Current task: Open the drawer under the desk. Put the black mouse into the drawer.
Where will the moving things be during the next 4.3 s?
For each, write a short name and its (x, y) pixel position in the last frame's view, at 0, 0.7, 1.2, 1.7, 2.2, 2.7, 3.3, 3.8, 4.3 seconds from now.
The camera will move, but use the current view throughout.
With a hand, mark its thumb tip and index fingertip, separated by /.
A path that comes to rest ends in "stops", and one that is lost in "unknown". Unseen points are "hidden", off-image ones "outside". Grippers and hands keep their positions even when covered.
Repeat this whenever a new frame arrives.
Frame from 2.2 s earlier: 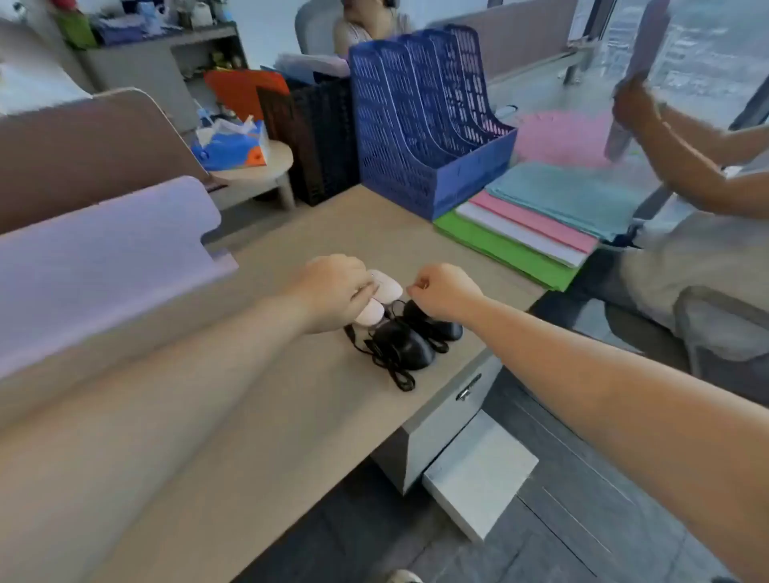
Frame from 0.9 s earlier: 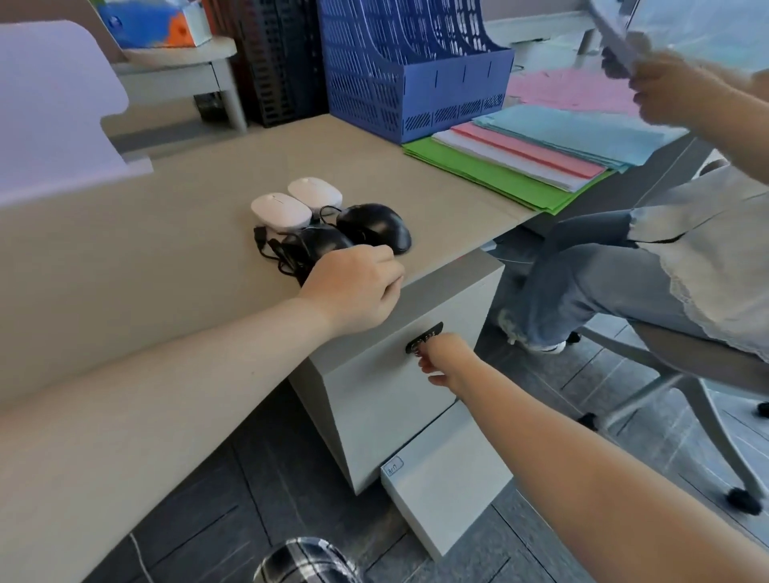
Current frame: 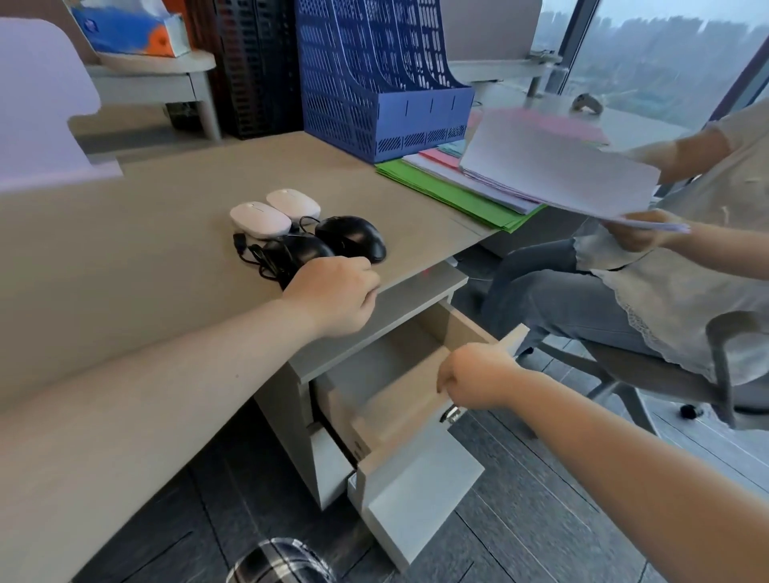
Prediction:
wooden drawer with grey front: (408, 403) (445, 447) (456, 440) stops
black wired mouse: (300, 252) (300, 252) (300, 252) (313, 257) (320, 259) (344, 266) (447, 380) (420, 400) (406, 396)
black wired mouse: (351, 239) (351, 239) (351, 239) (343, 232) (346, 237) (381, 239) (467, 359) (431, 363) (419, 363)
left hand: (374, 286)/(365, 290) (371, 292)/(361, 298) (371, 279)/(365, 290) (326, 243)/(298, 232) (349, 284)/(328, 230) (375, 300)/(347, 240) (473, 419)/(440, 356) (441, 431)/(411, 380) (423, 427)/(395, 369)
right hand: (454, 377)/(439, 387) (516, 425)/(529, 433) (491, 399)/(509, 415) (357, 230)/(356, 233) (334, 236)/(339, 218) (377, 243)/(393, 219) (468, 361)/(470, 343) (426, 376)/(434, 355) (413, 376)/(421, 346)

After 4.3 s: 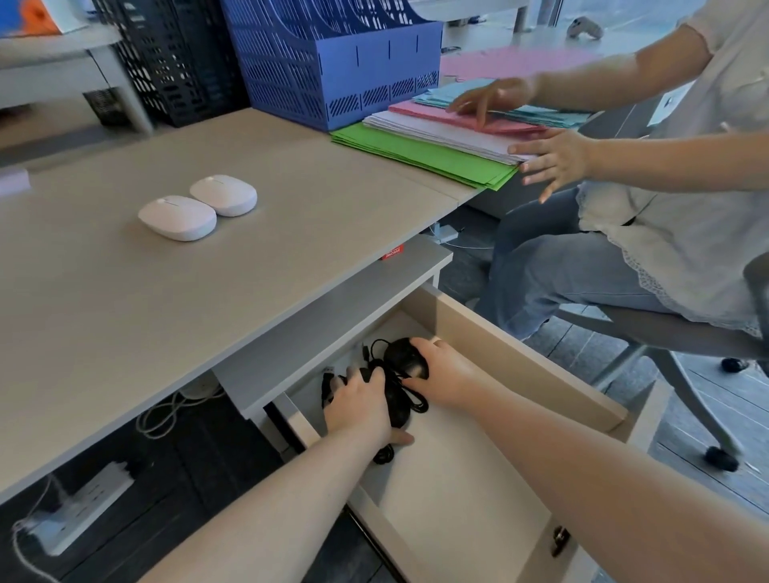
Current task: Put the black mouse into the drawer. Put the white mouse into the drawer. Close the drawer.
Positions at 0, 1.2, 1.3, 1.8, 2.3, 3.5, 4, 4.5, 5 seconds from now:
wooden drawer with grey front: (463, 475) (463, 475) (463, 475) (463, 475) (463, 475) (463, 475) (463, 475) (463, 475) (472, 451)
black wired mouse: (393, 404) (368, 404) stops
white wireless mouse: (177, 218) (177, 218) (183, 214) (202, 217) (254, 233) (449, 463) (451, 471) (433, 482) (433, 482)
white wireless mouse: (223, 195) (223, 195) (223, 195) (226, 193) (329, 199) (464, 425) (465, 428) (473, 442) (473, 442)
left hand: (416, 439)/(378, 372) (210, 226)/(148, 208) (220, 232)/(159, 211) (229, 222)/(165, 180) (296, 250)/(211, 172) (487, 500)/(418, 414) (488, 509)/(420, 412) (438, 384)/(413, 372) (437, 370)/(403, 362)
right hand: (400, 379)/(408, 340) (242, 205)/(261, 175) (231, 200)/(249, 172) (211, 196)/(238, 162) (313, 223)/(340, 174) (457, 440)/(466, 405) (454, 444)/(464, 396) (522, 382)/(522, 374) (609, 424)/(602, 402)

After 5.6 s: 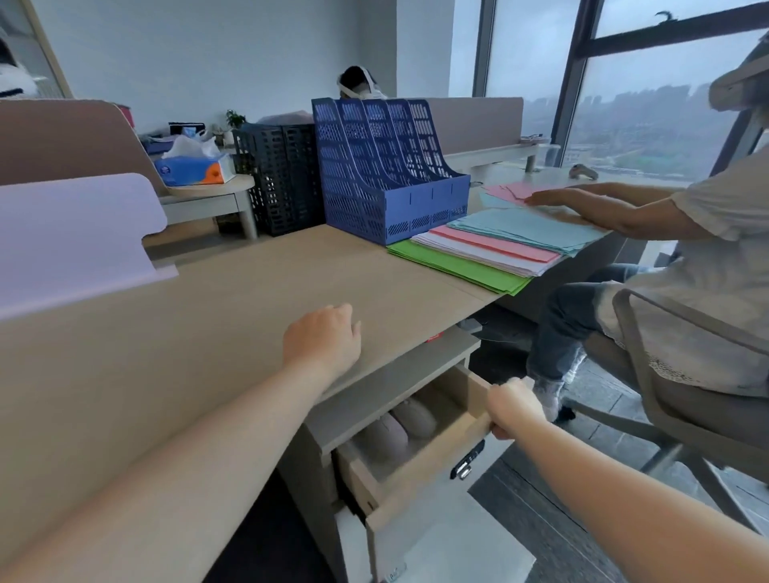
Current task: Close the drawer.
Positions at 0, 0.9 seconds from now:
wooden drawer with grey front: (421, 451) (410, 432)
left hand: (355, 314)/(342, 326) (331, 316)/(318, 336)
right hand: (498, 396)/(493, 405) (452, 389)/(445, 391)

